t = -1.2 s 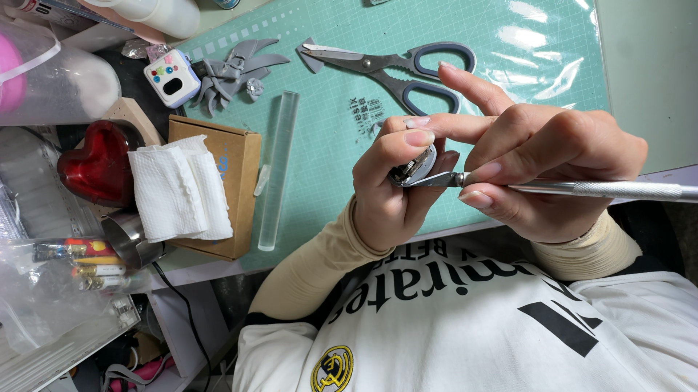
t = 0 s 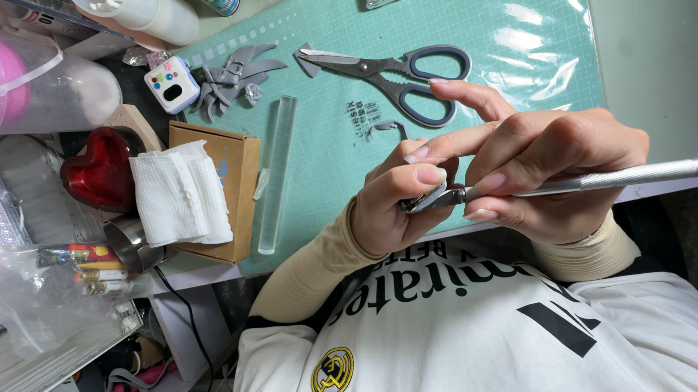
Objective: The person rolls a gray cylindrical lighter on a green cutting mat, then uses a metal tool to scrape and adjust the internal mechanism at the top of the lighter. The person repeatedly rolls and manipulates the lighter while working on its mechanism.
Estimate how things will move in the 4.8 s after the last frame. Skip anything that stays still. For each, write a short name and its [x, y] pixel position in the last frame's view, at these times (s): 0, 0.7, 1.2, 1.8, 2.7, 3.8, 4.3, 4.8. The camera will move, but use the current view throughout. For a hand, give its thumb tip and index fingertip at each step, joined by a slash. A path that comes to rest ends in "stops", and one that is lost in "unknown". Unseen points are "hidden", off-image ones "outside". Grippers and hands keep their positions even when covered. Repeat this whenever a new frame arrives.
gray lighter: [423, 196] [421, 197] [431, 163] [400, 135] [423, 155] [414, 145] [432, 153] [451, 141]
silver craft knife: [567, 184] [582, 166] [584, 134] [614, 108] [573, 173] [525, 160] [560, 152] [586, 124]
left hand: [465, 198]/[435, 181] [452, 187]/[463, 186] [461, 165]/[445, 129] [442, 152]/[397, 75] [456, 177]/[425, 128] [453, 150]/[382, 79] [474, 173]/[408, 75] [465, 184]/[458, 113]
right hand: [478, 198]/[503, 183] [472, 193]/[502, 180] [514, 149]/[540, 135] [566, 90]/[538, 62] [515, 171]/[530, 165] [428, 157]/[464, 117] [480, 140]/[513, 115] [498, 123]/[546, 92]

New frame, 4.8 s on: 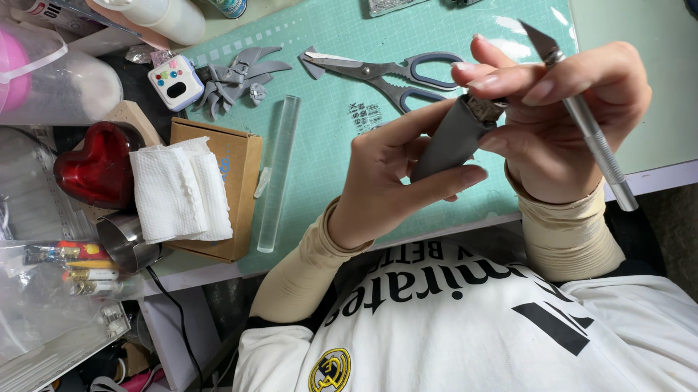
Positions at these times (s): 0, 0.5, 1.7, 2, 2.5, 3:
gray lighter: [454, 137] [286, 69] [92, 113] [95, 125] [190, 37] [537, 118]
silver craft knife: [581, 117] [509, 143] [338, 88] [255, 72] [368, 123] [363, 142]
small gray clay strip: [390, 128] [390, 128] [302, 111] hidden hidden hidden
left hand: [466, 179]/[459, 113] [298, 75]/[299, 37] [87, 113]/[81, 82] [74, 122]/[62, 85] [231, 64]/[212, 31] [534, 157]/[471, 34]
right hand: [498, 119]/[542, 91] [468, 127]/[462, 108] [330, 96]/[320, 80] [246, 53]/[236, 57] [367, 98]/[350, 88] [572, 124]/[540, 83]

